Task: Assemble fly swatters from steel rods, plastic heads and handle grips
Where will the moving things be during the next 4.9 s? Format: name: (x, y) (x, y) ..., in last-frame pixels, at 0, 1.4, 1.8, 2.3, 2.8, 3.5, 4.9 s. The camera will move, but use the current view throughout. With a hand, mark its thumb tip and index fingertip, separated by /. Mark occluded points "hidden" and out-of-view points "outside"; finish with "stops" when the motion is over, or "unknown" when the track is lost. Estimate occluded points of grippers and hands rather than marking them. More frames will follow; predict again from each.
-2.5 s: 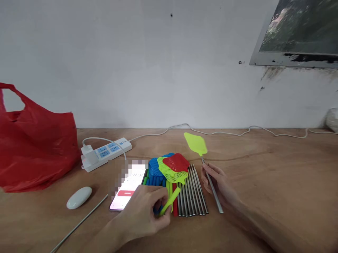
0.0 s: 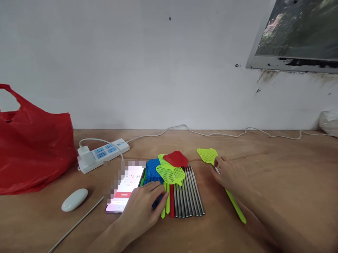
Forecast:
lime green handle grip: (236, 207) (231, 194) stops
red mesh swatter head: (176, 159) (173, 181) (170, 182) (169, 184) (167, 182) (163, 177) (168, 181)
steel rod: (198, 190) (198, 190) (199, 190) (204, 177) (205, 171) (194, 184) (194, 189)
left hand: (165, 192)/(163, 203) (166, 183)/(167, 183) (162, 178)/(161, 184) (163, 179)/(162, 187) (160, 176)/(160, 179) (157, 172)/(158, 172) (162, 180)/(161, 186)
right hand: (213, 168)/(214, 169) (191, 176)/(187, 176) (198, 181)/(200, 182) (205, 178)/(204, 179) (200, 170)/(192, 165) (193, 187)/(187, 187) (192, 192)/(187, 193)

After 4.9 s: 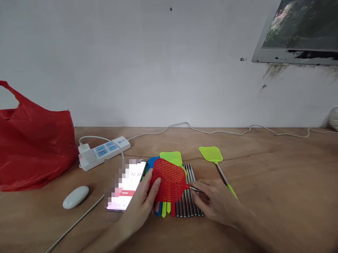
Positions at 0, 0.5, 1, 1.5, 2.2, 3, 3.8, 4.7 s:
red mesh swatter head: (168, 180) (158, 177) (136, 186) (136, 184) (154, 178) (196, 132) (191, 134) (221, 145)
steel rod: (196, 189) (195, 178) (184, 191) (184, 189) (189, 183) (207, 175) (206, 176) (198, 177)
red handle grip: (173, 209) (173, 209) (173, 209) (173, 209) (173, 209) (173, 209) (174, 222) (170, 198)
left hand: (163, 178)/(161, 184) (157, 173)/(149, 154) (173, 192)/(172, 195) (175, 193)/(174, 190) (155, 170)/(149, 155) (172, 205)/(180, 206) (182, 236)/(176, 199) (169, 203)/(179, 185)
right hand: (193, 191)/(188, 191) (195, 178)/(201, 182) (188, 191)/(191, 195) (189, 191)/(193, 195) (193, 183)/(196, 191) (204, 163)/(201, 166) (202, 165)/(198, 168) (204, 167)/(201, 169)

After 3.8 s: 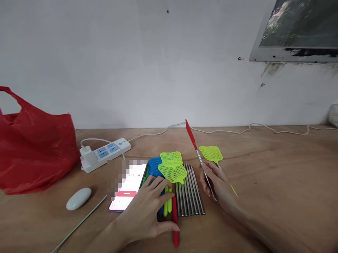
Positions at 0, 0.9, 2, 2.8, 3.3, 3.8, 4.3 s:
red mesh swatter head: (191, 134) (220, 144) (226, 161) (225, 147) (199, 144) (204, 150) (207, 153)
steel rod: (206, 175) (197, 176) (194, 180) (199, 171) (212, 165) (213, 167) (216, 168)
red handle grip: (175, 220) (170, 197) (169, 197) (177, 192) (233, 205) (229, 203) (232, 204)
left hand: (183, 235)/(177, 198) (170, 202)/(180, 184) (178, 197)/(177, 201) (177, 198)/(171, 212) (177, 197)/(175, 211) (177, 200)/(172, 219) (175, 198)/(170, 216)
right hand: (201, 164)/(198, 167) (203, 166)/(200, 169) (185, 188)/(189, 190) (206, 165)/(198, 170) (208, 162)/(204, 159) (213, 168)/(214, 173) (215, 168)/(216, 169)

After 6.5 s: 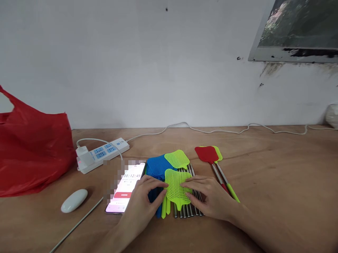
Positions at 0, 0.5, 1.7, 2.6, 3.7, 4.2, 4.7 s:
lime green mesh swatter head: (178, 187) (178, 182) (169, 173) (171, 184) (165, 177) (166, 180) (197, 142)
steel rod: (193, 171) (200, 195) (200, 172) hidden (195, 189) (197, 192) (213, 189)
left hand: (166, 188)/(168, 188) (168, 187)/(170, 185) (164, 182)/(166, 172) (166, 181)/(165, 185) (162, 177)/(158, 182) (163, 180)/(159, 184) (166, 189)/(173, 187)
right hand: (187, 194)/(179, 188) (196, 180)/(189, 180) (203, 178)/(196, 167) unknown

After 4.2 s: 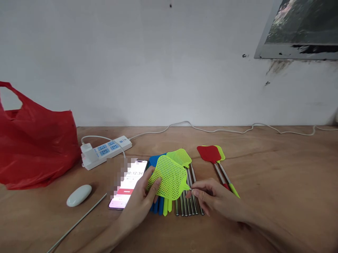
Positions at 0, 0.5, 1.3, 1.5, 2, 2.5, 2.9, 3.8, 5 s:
lime green mesh swatter head: (168, 178) (200, 141) (211, 143) (209, 142) (209, 142) (210, 142) (218, 146) (238, 146) (223, 151)
steel rod: (199, 190) (215, 188) (207, 191) (211, 191) (207, 191) (207, 191) (201, 185) (195, 174) (195, 175)
lime green handle grip: (170, 205) (170, 205) (170, 205) (170, 195) (172, 195) (172, 199) (172, 191) stops
left hand: (165, 178)/(161, 182) (168, 187)/(174, 185) (170, 194)/(178, 192) (169, 192)/(172, 188) (173, 203)/(174, 183) (173, 208)/(176, 184) (173, 196)/(177, 184) (178, 192)/(177, 204) (178, 195)/(178, 205)
right hand: (190, 191)/(189, 203) (207, 161)/(203, 168) (207, 161)/(207, 165) (208, 160)/(207, 164) (206, 161)/(205, 165) (206, 161)/(205, 165) (208, 159)/(206, 163) (216, 157)/(207, 159) (203, 167)/(195, 172)

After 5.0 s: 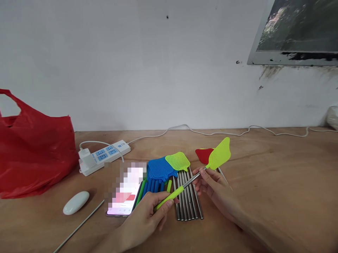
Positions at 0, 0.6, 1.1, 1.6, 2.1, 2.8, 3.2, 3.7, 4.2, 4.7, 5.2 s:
lime green mesh swatter head: (220, 154) (188, 156) (199, 151) (199, 156) stops
steel rod: (193, 179) (208, 183) (210, 172) (210, 172) hidden hidden hidden (207, 172) stops
lime green handle grip: (170, 197) (234, 219) (229, 212) (230, 211) (235, 222) (235, 222) (235, 222) (235, 222) (235, 222) hidden hidden
steel rod: (198, 198) (198, 198) (198, 198) (198, 198) (198, 198) (198, 198) (197, 199) (202, 195) (202, 186) (185, 181) (182, 194)
left hand: (178, 199)/(178, 210) (179, 205)/(180, 217) (180, 210)/(178, 227) (171, 197)/(169, 212) (168, 198)/(164, 210) (168, 198)/(160, 213) (168, 198)/(159, 213) (168, 198)/(161, 213) (168, 198)/(160, 212) (162, 188)/(161, 196) (166, 190)/(165, 198)
right hand: (201, 171)/(194, 175) (198, 173)/(198, 175) (208, 172)/(205, 168) (209, 172)/(206, 167) (195, 181)/(189, 178) (190, 183)/(185, 175) (196, 181)/(195, 181) (200, 186)/(205, 191) (201, 184)/(206, 188) (195, 182)/(190, 185) (191, 194)/(191, 195)

